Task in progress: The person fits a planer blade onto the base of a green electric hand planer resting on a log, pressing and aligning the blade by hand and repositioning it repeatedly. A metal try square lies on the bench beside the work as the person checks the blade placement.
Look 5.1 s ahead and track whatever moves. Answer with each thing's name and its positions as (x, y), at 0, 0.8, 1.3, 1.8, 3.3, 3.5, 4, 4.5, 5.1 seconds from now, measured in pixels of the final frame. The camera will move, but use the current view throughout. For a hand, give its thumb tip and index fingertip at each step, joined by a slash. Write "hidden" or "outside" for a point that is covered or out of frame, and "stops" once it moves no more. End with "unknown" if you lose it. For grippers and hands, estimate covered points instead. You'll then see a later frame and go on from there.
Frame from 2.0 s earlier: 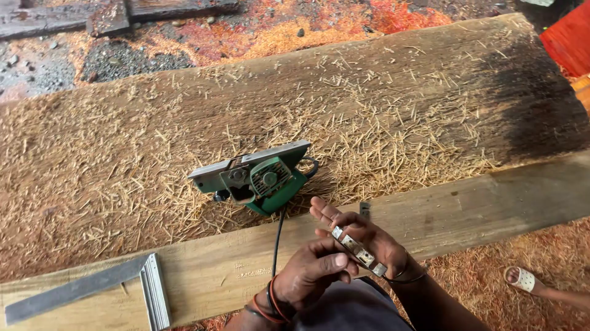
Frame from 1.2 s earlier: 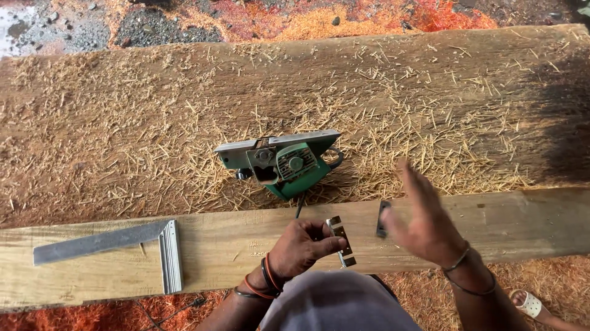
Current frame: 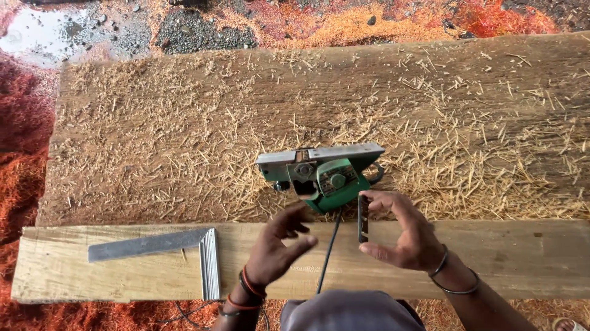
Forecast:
green electric hand planer: (323, 176) (293, 164) (300, 170) (306, 187) (305, 191) (307, 191) (307, 192) (307, 191) (305, 187)
metal planer blade with holes: (363, 219) (306, 182) (312, 170) (307, 172) (307, 176) (307, 176) (308, 177) (306, 177) (308, 182)
left hand: (312, 238)/(302, 203) (315, 194)/(310, 200) (277, 184)/(277, 181) (282, 231)/(277, 229) (286, 237)/(282, 236) (286, 237)/(282, 234) (286, 238)/(283, 234) (285, 238)/(282, 235) (280, 196)/(270, 180)
right hand: (364, 247)/(372, 204) (314, 210)/(309, 174) (321, 186)/(316, 158) (308, 182)/(308, 163) (309, 182)/(307, 168) (310, 183)/(308, 168) (311, 185)/(309, 169) stops

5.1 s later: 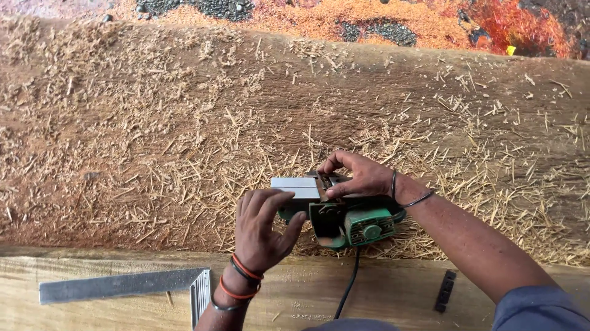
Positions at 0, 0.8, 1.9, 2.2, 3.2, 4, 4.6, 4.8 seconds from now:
left hand: (301, 213)/(291, 194) (319, 223)/(316, 201) (317, 218)/(302, 190) (288, 198)/(269, 175) (292, 194)/(274, 164) (311, 214)/(314, 153) (311, 210)/(314, 157) (309, 210)/(313, 158)
right hand: (330, 195)/(326, 172) (328, 186)/(322, 164) (326, 206)/(318, 178) (326, 207)/(318, 179) (326, 207)/(320, 173) (324, 210)/(323, 174) stops

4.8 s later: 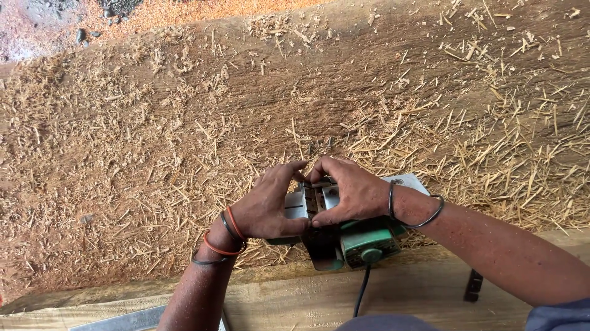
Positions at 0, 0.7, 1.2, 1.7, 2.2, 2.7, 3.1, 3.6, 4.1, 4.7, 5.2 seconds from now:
left hand: (305, 224)/(301, 161) (301, 229)/(302, 163) (301, 227)/(305, 167) (302, 224)/(306, 169) (301, 225)/(307, 170) stops
right hand: (317, 225)/(312, 180) (343, 184)/(346, 157) (343, 188)/(346, 162) (343, 190)/(344, 164) (341, 193)/(343, 164) (340, 193)/(341, 165) stops

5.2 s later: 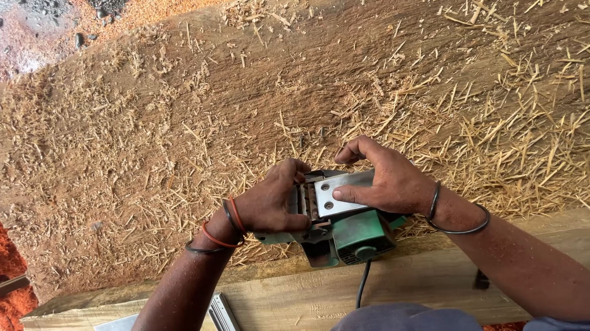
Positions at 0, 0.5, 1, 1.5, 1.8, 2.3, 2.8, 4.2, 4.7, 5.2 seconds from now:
green electric hand planer: (333, 219) (335, 218) (335, 214) (336, 215) (336, 215) (335, 216) (343, 220) (338, 224) stops
right hand: (337, 196)/(340, 161) (341, 198)/(342, 161) (341, 199)/(342, 163) (342, 202)/(341, 162) (341, 203)/(341, 161) (340, 197)/(341, 173) (326, 188)/(331, 178) (321, 207)/(332, 203) (328, 219)/(333, 216) (322, 213)/(322, 206)

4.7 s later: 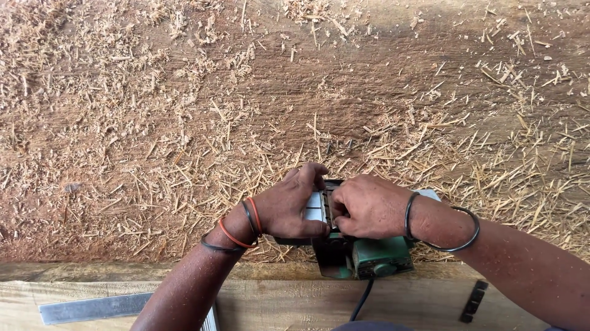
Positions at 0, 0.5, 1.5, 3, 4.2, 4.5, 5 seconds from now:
green electric hand planer: (351, 236) (352, 234) (354, 228) (351, 237) (348, 226) stops
right hand: (344, 223)/(347, 221) (342, 217)/(340, 211) (359, 207)/(357, 183) (340, 223)/(341, 217) (364, 201)/(368, 177) (360, 203)/(362, 179) (360, 200)/(362, 179)

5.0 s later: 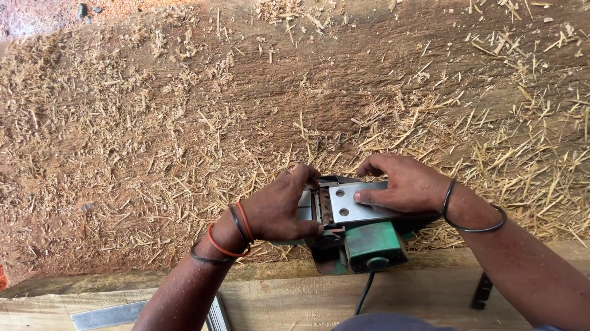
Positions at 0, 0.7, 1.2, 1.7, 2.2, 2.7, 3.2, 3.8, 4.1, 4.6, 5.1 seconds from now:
right hand: (358, 199)/(362, 174) (352, 202)/(353, 177) (342, 260)/(326, 210) (344, 262)/(326, 212) stops

